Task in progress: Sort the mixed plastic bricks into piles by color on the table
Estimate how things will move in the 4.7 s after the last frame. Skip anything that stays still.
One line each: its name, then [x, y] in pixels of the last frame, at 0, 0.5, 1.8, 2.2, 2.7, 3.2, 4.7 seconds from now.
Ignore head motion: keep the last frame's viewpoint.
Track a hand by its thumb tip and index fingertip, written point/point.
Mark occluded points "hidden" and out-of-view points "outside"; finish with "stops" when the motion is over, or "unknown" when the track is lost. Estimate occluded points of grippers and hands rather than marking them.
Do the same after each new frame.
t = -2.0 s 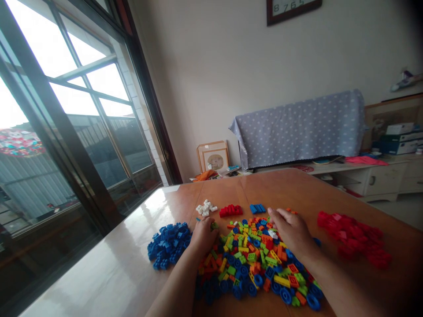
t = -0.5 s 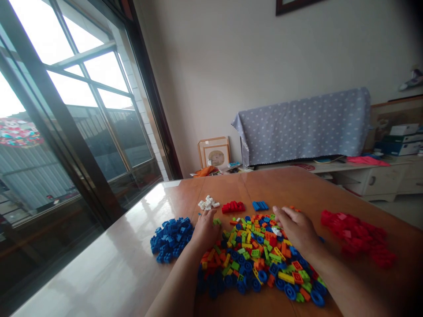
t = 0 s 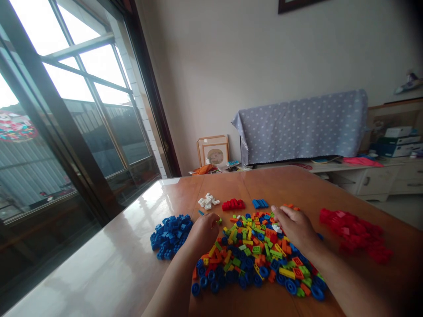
left hand: [217, 226]/[221, 225] [217, 230]/[221, 230] [225, 232]/[227, 231] [212, 232]/[214, 230] [208, 232]/[213, 232] [226, 234]/[229, 232] [240, 228]/[238, 228]
right hand: [273, 209]/[278, 222] [276, 207]/[283, 222] [272, 210]/[275, 222] [273, 210]/[276, 221] [273, 210]/[278, 222] [272, 210]/[276, 223] [254, 236]/[256, 241]

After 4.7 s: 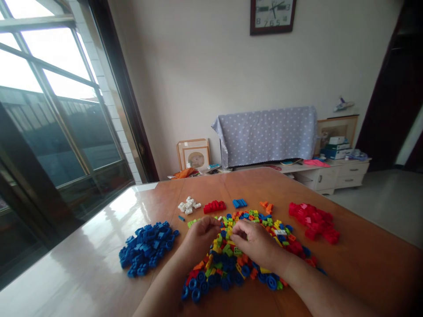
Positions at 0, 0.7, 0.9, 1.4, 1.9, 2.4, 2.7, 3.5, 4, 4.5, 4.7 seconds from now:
left hand: [221, 229]/[220, 230] [227, 239]/[230, 233] [233, 246]/[234, 234] [240, 255]/[243, 238] [230, 238]/[233, 229] [212, 252]/[213, 250] [201, 245]/[208, 244] [215, 250]/[218, 250] [216, 247]/[220, 245] [225, 238]/[225, 239] [230, 241]/[225, 239]
right hand: [235, 236]/[237, 240] [241, 234]/[245, 239] [242, 229]/[247, 236] [245, 223]/[248, 230] [244, 224]/[247, 231] [235, 239]/[241, 246] outside/[208, 281] [234, 239]/[232, 243] [246, 225]/[244, 228] [242, 224]/[241, 227] [243, 223]/[241, 227]

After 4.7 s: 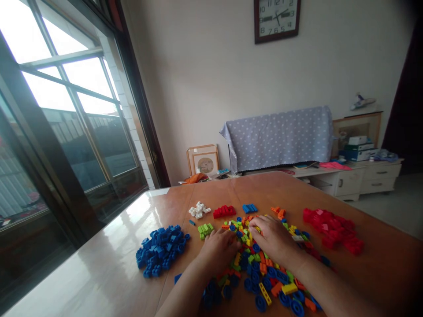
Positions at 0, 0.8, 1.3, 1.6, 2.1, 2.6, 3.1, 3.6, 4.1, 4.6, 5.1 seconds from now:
left hand: [240, 245]/[236, 244] [241, 246]/[238, 246] [226, 239]/[229, 243] [225, 239]/[233, 237] [223, 244]/[229, 243] [207, 235]/[210, 232] [207, 237]/[211, 238] [219, 242]/[223, 240] [226, 247]/[229, 248] [236, 243]/[237, 242] [236, 250]/[241, 250]
right hand: [253, 227]/[252, 231] [247, 243]/[241, 232] [248, 238]/[245, 234] [248, 235]/[245, 232] [249, 235]/[245, 233] [249, 233]/[245, 230] [250, 231]/[245, 229] [250, 231]/[245, 229] [249, 232]/[245, 230] [243, 241]/[241, 243] [246, 243]/[243, 243]

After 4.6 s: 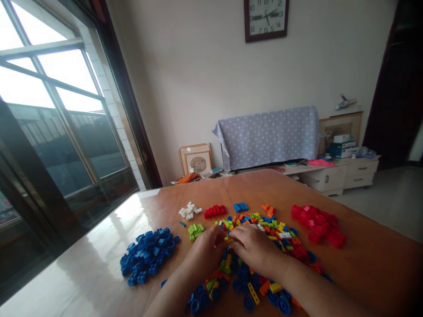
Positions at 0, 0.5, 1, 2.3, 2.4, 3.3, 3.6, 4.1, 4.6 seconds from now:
left hand: [224, 244]/[226, 243] [225, 251]/[229, 251] [225, 250]/[230, 254] [220, 258]/[227, 260] [220, 259]/[227, 260] [208, 223]/[211, 221] [211, 210]/[210, 208] [220, 214]/[220, 217] [231, 230]/[234, 225]
right hand: [232, 242]/[229, 243] [235, 243]/[231, 244] [255, 231]/[251, 233] [258, 244]/[258, 247] [260, 242]/[260, 245] [263, 213]/[261, 217] [264, 212]/[262, 216] [255, 223]/[257, 218] [248, 227]/[241, 224]

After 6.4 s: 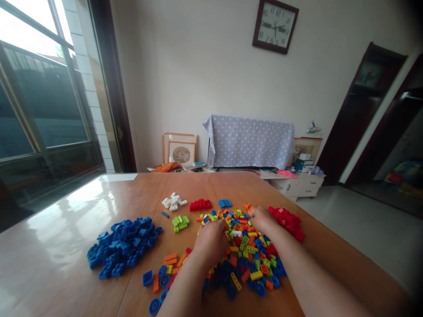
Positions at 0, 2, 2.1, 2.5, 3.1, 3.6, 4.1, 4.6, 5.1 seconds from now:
left hand: [221, 236]/[229, 233] [205, 227]/[210, 222] [206, 227]/[210, 221] [232, 245]/[223, 219] [220, 238]/[222, 233] [216, 235]/[221, 232] [218, 235]/[222, 228] [216, 226]/[221, 224] [213, 222]/[215, 221]

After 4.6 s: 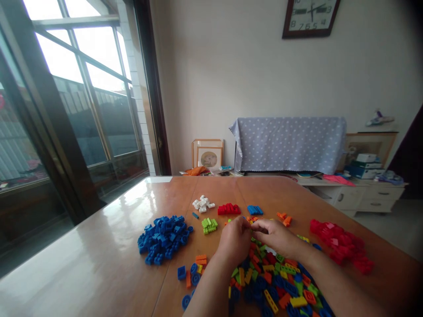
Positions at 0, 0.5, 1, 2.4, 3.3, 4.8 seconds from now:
left hand: [246, 232]/[250, 231] [242, 228]/[244, 227] [228, 205]/[227, 215] [186, 209]/[188, 212] [191, 208]/[192, 212] [243, 237]/[243, 235]
right hand: [253, 234]/[250, 236] [247, 231]/[248, 233] [253, 233]/[252, 233] [220, 233]/[216, 230] [240, 218]/[236, 219] [282, 223]/[277, 222]

